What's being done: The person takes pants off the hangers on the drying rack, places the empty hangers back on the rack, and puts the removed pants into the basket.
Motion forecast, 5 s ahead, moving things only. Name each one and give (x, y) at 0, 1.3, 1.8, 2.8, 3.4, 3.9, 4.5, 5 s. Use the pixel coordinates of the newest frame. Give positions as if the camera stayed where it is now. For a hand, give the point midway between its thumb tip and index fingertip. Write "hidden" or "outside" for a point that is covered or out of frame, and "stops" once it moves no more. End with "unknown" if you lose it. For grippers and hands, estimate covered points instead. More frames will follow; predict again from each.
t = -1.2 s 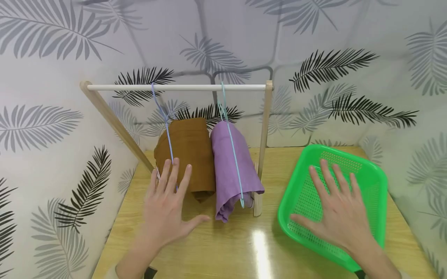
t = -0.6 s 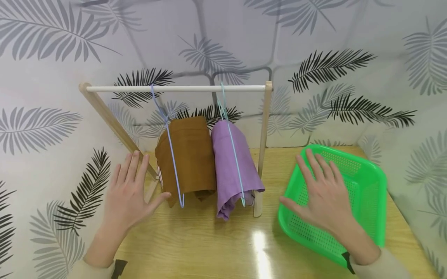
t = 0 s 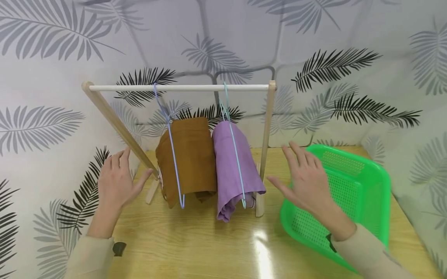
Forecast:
wooden drying rack: (180, 88) (180, 88) (180, 88) (189, 87) (195, 86) (200, 84) (204, 82) (205, 82)
left hand: (146, 157) (142, 147) (138, 147) (141, 147) (145, 148) (148, 148) stops
right hand: (274, 160) (265, 149) (265, 149) (270, 147) (275, 145) (278, 142) (281, 139) (282, 139)

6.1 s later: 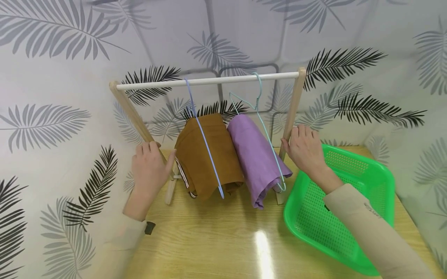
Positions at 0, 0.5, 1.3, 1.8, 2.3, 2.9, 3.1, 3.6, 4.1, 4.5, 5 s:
lavender-blue hanger: (197, 119) (197, 119) (197, 119) (197, 119) (195, 119) (193, 118) (192, 118) (190, 119) stops
left hand: (172, 148) (189, 147) (215, 150) (218, 155) (211, 157) (202, 163) (198, 164) (188, 163) (184, 161) (181, 159) (179, 159)

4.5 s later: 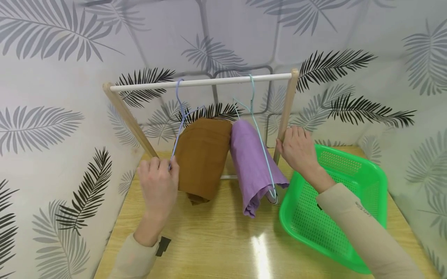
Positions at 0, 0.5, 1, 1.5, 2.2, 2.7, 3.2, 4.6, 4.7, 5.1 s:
brown pants: (203, 159) (201, 159) (201, 157) (201, 157) (199, 159) (199, 162) (201, 172) (202, 179) stops
lavender-blue hanger: (183, 121) (182, 120) (179, 119) (177, 117) (173, 119) (172, 121) (173, 131) (174, 141) stops
left hand: (175, 160) (174, 160) (172, 160) (169, 163) (164, 165) (162, 170) (163, 181) (165, 190) stops
right hand: (280, 139) (280, 138) (280, 139) (280, 139) (281, 139) (280, 139) (280, 139) (295, 162) (291, 169) (261, 189)

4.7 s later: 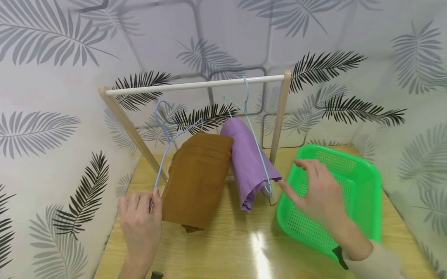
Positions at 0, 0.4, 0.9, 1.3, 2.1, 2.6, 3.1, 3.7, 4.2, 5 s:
right hand: (285, 168) (255, 188) (232, 190) (226, 187) (220, 175) (217, 170) (213, 166) stops

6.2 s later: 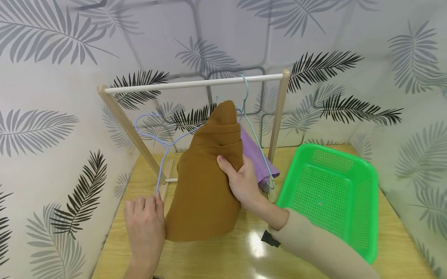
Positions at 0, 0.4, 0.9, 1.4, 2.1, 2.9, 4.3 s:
brown pants: (207, 178) (212, 173) (220, 167) (219, 172) (223, 171) (275, 180) (362, 197)
lavender-blue hanger: (168, 147) (165, 149) (163, 150) (167, 150) (168, 154) (161, 153) (165, 154)
right hand: (220, 157) (229, 150) (239, 142) (235, 150) (244, 145) (293, 147) (379, 167)

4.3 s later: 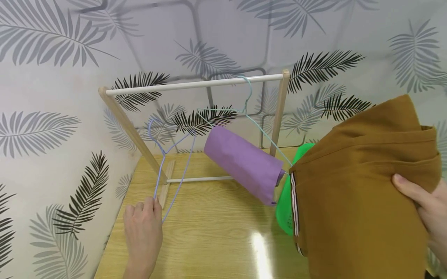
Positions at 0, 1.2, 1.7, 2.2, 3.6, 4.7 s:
brown pants: (363, 198) hidden hidden (325, 168) (324, 182) (329, 194)
lavender-blue hanger: (165, 155) (166, 155) (166, 156) (168, 156) (174, 155) (175, 155)

